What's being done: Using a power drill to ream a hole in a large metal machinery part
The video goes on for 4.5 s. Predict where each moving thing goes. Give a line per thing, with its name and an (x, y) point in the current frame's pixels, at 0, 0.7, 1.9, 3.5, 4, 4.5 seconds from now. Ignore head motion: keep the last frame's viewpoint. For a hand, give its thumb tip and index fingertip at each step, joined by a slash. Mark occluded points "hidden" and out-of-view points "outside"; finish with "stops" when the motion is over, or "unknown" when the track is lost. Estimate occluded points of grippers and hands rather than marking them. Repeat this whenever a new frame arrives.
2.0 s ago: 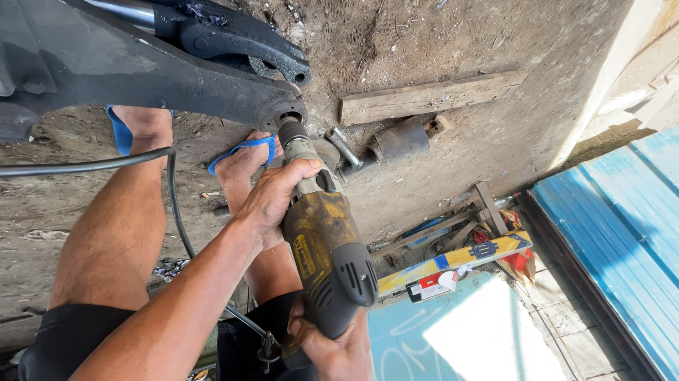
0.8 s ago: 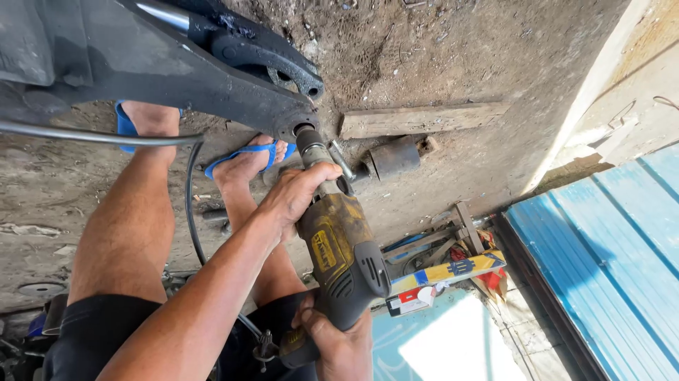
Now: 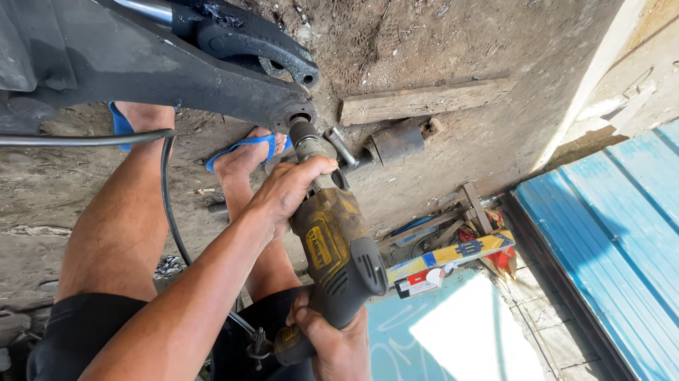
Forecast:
yellow and black corded power drill: (330, 221) (332, 216) (328, 219) (351, 304) outside hidden
left hand: (334, 163)/(330, 180) (336, 160)/(329, 175) (335, 168)/(340, 182) (352, 251)/(351, 252) outside unknown

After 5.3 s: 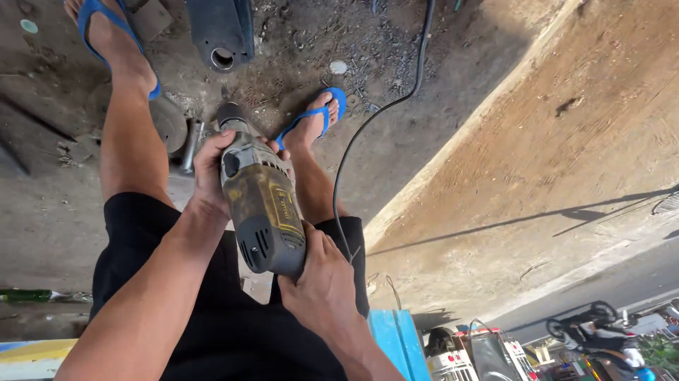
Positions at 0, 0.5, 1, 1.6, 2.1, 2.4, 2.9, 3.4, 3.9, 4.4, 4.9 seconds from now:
yellow and black corded power drill: (259, 193) (234, 130) (234, 116) (231, 109) (234, 108) (233, 108) (234, 108) (231, 105) (233, 108) (234, 114) (235, 121)
left hand: (227, 135)/(269, 148) (213, 78)/(244, 87) (207, 70)/(238, 73) (206, 63)/(236, 68) (210, 61)/(242, 70) (211, 61)/(242, 71) (213, 62)/(241, 70) (209, 60)/(239, 66) (211, 60)/(243, 68) (212, 65)/(240, 73) (216, 69)/(246, 81)
right hand: (288, 276)/(301, 226) (252, 204)/(279, 161) (258, 191)/(278, 137) (271, 183)/(275, 131) (245, 170)/(274, 133) (247, 173)/(273, 136) (250, 171)/(271, 136) (258, 172)/(270, 130) (265, 180)/(272, 135) (246, 185)/(270, 145) (235, 195)/(268, 154)

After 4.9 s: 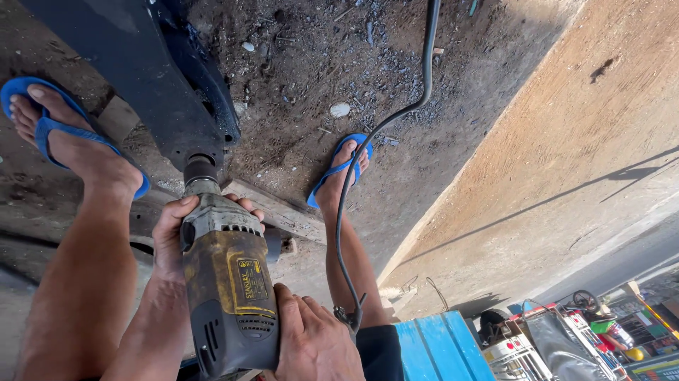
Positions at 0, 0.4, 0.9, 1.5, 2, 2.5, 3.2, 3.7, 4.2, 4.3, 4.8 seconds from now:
right hand: (242, 369)/(277, 281) (269, 350)/(277, 285) (273, 349)/(278, 279) (252, 356)/(275, 277) (250, 359)/(272, 283) (240, 363)/(272, 285) (250, 352)/(274, 276) (257, 350)/(269, 284) (240, 372)/(258, 299) (235, 370)/(256, 299) (231, 369)/(254, 293)

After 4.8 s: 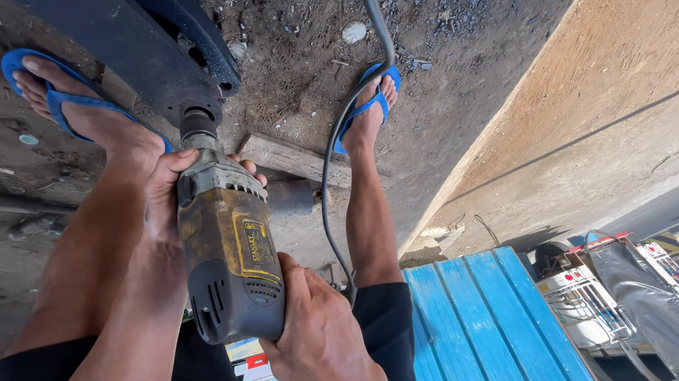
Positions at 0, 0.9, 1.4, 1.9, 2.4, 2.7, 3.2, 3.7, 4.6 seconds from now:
yellow and black corded power drill: (225, 220) (233, 219) (231, 221) (232, 216) (233, 214) (235, 211) (235, 211) (241, 227) (205, 217)
left hand: (190, 155)/(235, 162) (189, 155)/(238, 154) (193, 155)/(238, 157) (200, 150)/(243, 159) (188, 151)/(230, 151) (190, 148)/(235, 150) (195, 147)/(241, 150) (204, 157)/(246, 167) (149, 151)/(192, 153)
right hand: (260, 330)/(274, 254) (279, 315)/(286, 247) (266, 322)/(282, 249) (263, 327)/(283, 249) (284, 315)/(289, 242) (286, 310)/(284, 239) (276, 320)/(286, 244) (281, 352)/(299, 286) (215, 352)/(266, 304)

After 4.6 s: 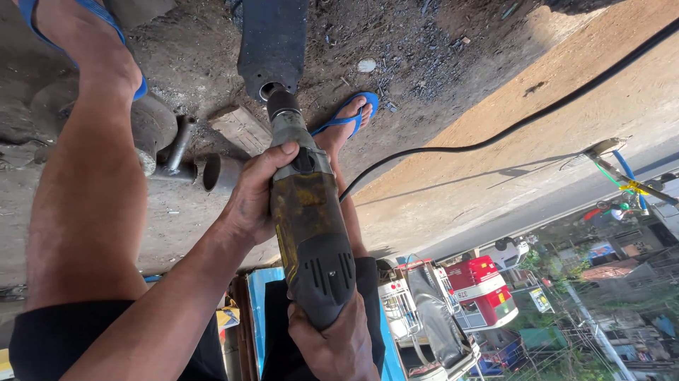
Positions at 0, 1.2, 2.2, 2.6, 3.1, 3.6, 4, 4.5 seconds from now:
yellow and black corded power drill: (306, 205) (314, 185) (314, 188) (316, 190) stops
left hand: (290, 147)/(308, 155) (292, 138)/(330, 149) (294, 145)/(327, 148) (298, 147)/(335, 153) stops
right hand: (295, 308)/(320, 277) (332, 281)/(330, 249) (331, 285)/(329, 252) (333, 284)/(328, 248) (333, 292)/(332, 244) (331, 291)/(331, 246) (331, 298)/(332, 247) (331, 294)/(336, 245)

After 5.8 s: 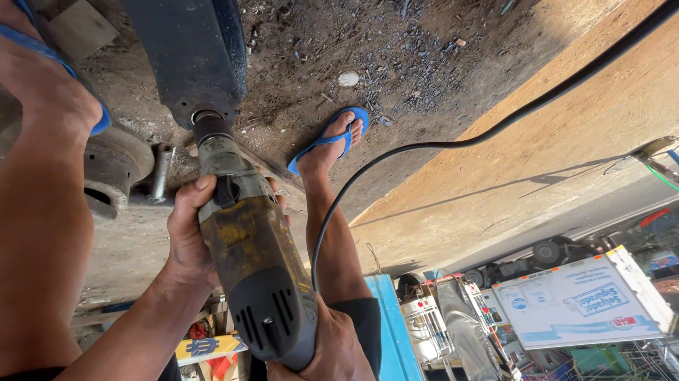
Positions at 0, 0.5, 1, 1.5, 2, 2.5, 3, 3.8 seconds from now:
yellow and black corded power drill: (248, 228) (247, 227) (247, 228) (247, 228) (269, 280) (250, 259) (248, 234) (245, 227)
left hand: (207, 182)/(270, 181) (206, 179)/(272, 183) (206, 181)/(264, 177) (202, 180)/(269, 181) (218, 222)/(285, 216) (234, 199)/(265, 196) (221, 169)/(262, 175) (216, 166)/(260, 171)

